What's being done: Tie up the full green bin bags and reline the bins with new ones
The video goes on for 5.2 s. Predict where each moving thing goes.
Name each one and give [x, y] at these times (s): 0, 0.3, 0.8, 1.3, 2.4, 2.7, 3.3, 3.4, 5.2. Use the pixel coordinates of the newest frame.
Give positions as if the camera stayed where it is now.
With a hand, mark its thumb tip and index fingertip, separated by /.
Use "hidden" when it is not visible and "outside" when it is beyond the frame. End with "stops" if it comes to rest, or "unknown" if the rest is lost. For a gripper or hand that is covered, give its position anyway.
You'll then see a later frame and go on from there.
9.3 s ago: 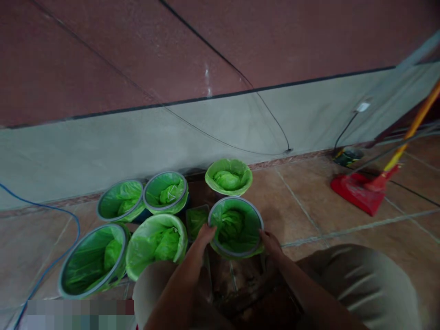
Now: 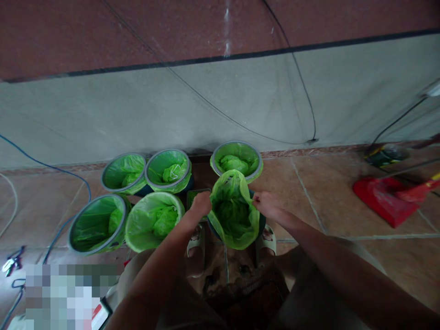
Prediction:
filled green drawstring bin bag: [234, 210] [234, 209] [234, 209] [234, 208] [233, 213] [238, 214] [239, 222] [238, 220] [230, 223]
left hand: [209, 201]/[210, 201] [209, 201]/[210, 200] [203, 198]/[205, 198] [202, 195]/[204, 194] [221, 175]/[221, 167] [239, 194]/[243, 200] [247, 212]/[251, 216] [245, 204]/[247, 210] [236, 200]/[243, 197]
right hand: [255, 203]/[254, 204] [256, 203]/[251, 201] [256, 206]/[253, 204] [254, 202]/[252, 202] [228, 184]/[229, 193] [241, 177]/[240, 182] [239, 173]/[237, 171] [239, 178]/[241, 174] [234, 202]/[234, 203]

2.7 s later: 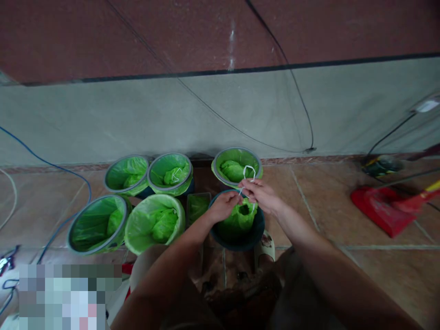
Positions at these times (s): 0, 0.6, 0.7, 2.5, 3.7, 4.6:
filled green drawstring bin bag: [239, 217] [239, 225] [238, 223] [230, 226] [234, 217] [235, 219]
left hand: [240, 198]/[243, 204] [247, 215]/[251, 219] [245, 208]/[246, 214] [237, 204]/[243, 201] [230, 194]/[228, 200] [236, 198]/[235, 198]
right hand: [242, 181]/[241, 186] [240, 177]/[238, 175] [240, 182]/[242, 178] [234, 205]/[234, 206] [244, 193]/[243, 198] [235, 190]/[232, 198]

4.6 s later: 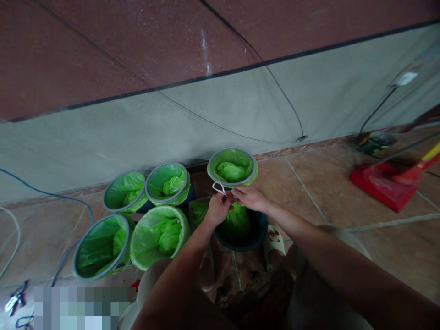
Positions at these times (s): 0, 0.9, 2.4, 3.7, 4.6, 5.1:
left hand: [234, 199]/[233, 199] [229, 203]/[235, 198] [229, 202]/[231, 203] [228, 195]/[226, 194] [226, 197]/[230, 201] [238, 211]/[234, 187]
right hand: [231, 191]/[230, 199] [236, 205]/[230, 204] [240, 198]/[240, 201] [235, 205]/[233, 205] [230, 209]/[225, 198] unknown

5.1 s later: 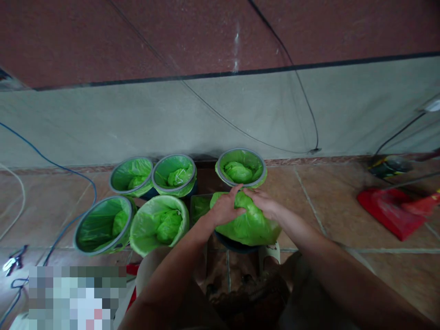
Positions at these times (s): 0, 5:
filled green drawstring bin bag: [247, 221] [205, 169]
bundle of spare green bags: [200, 206] [202, 196]
left hand: [244, 211]/[244, 187] [210, 206]/[206, 192]

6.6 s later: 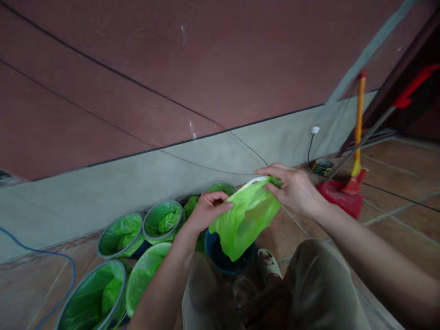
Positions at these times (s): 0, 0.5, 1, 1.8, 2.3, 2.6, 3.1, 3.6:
empty green bin bag: [246, 216] [248, 239] [255, 226] [238, 243] [229, 256] [227, 253] [232, 257] [257, 222]
left hand: [232, 205]/[230, 207] [180, 231]/[182, 218] [92, 227]/[96, 205] [189, 262]/[192, 254] [185, 264]/[192, 269] unknown
right hand: [267, 183]/[254, 174] [296, 212]/[286, 205] [356, 152]/[345, 138] [284, 266]/[278, 260] [261, 285]/[261, 290] [260, 302]/[258, 301] [272, 265]/[271, 265] [328, 189]/[317, 178]

